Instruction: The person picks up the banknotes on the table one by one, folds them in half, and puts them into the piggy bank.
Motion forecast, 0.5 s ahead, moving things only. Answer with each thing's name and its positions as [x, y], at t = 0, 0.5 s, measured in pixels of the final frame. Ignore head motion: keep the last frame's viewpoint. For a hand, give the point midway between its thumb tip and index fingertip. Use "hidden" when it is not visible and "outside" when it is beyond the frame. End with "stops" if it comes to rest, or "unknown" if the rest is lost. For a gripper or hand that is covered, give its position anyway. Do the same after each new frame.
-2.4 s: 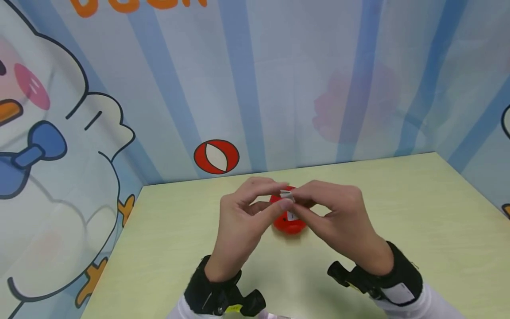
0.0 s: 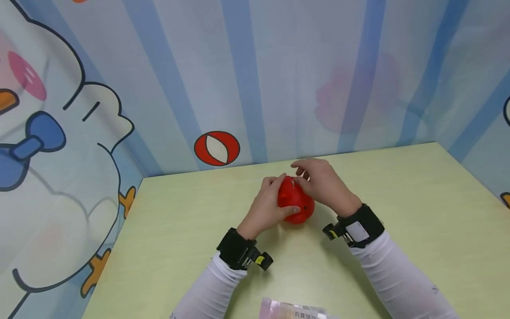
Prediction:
right hand: [291, 176] [295, 189]

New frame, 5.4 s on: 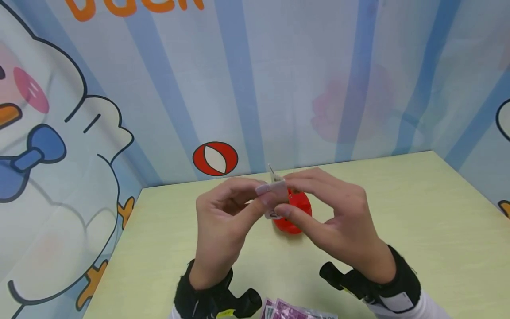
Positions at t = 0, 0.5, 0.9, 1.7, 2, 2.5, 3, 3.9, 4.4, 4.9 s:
pale pink and yellow banknote: [273, 195] [283, 197] [281, 195] [279, 197] [274, 196] [290, 178] [293, 173] [290, 178] [294, 175] [289, 177]
left hand: [268, 190] [267, 184] [264, 188] [274, 188] [266, 182] [278, 178] [286, 192] [288, 198] stops
right hand: [275, 195] [283, 196] [283, 189] [275, 199] [274, 204] [286, 185] [288, 178] [289, 186] [291, 186] [288, 182]

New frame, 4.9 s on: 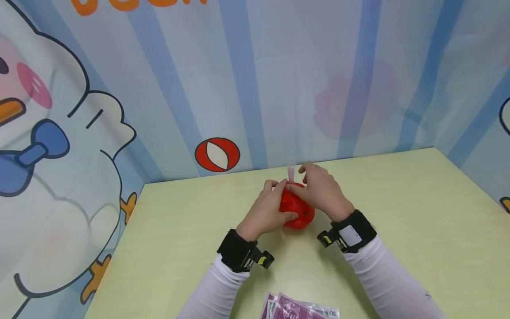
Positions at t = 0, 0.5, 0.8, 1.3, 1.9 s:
right hand: [290, 179] [288, 183] [291, 183] [295, 197] [296, 192]

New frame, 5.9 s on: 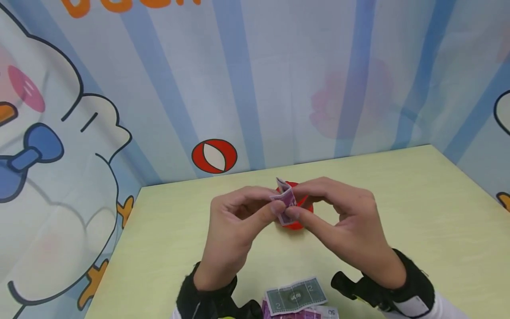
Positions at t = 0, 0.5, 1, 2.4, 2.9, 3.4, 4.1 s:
purple banknote: [285, 202] [291, 203] [289, 205] [298, 176] [291, 182] hidden hidden
right hand: [287, 202] [294, 202] [285, 204] [289, 175] [286, 175] [285, 181] [296, 194]

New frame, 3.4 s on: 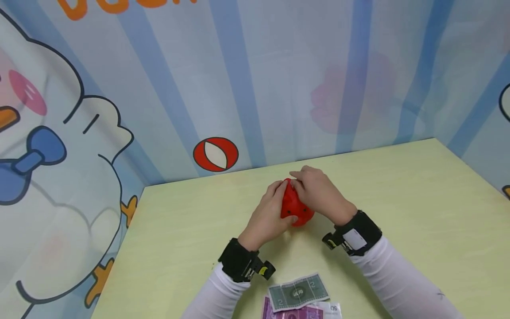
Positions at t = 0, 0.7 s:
right hand: [287, 178] [297, 192]

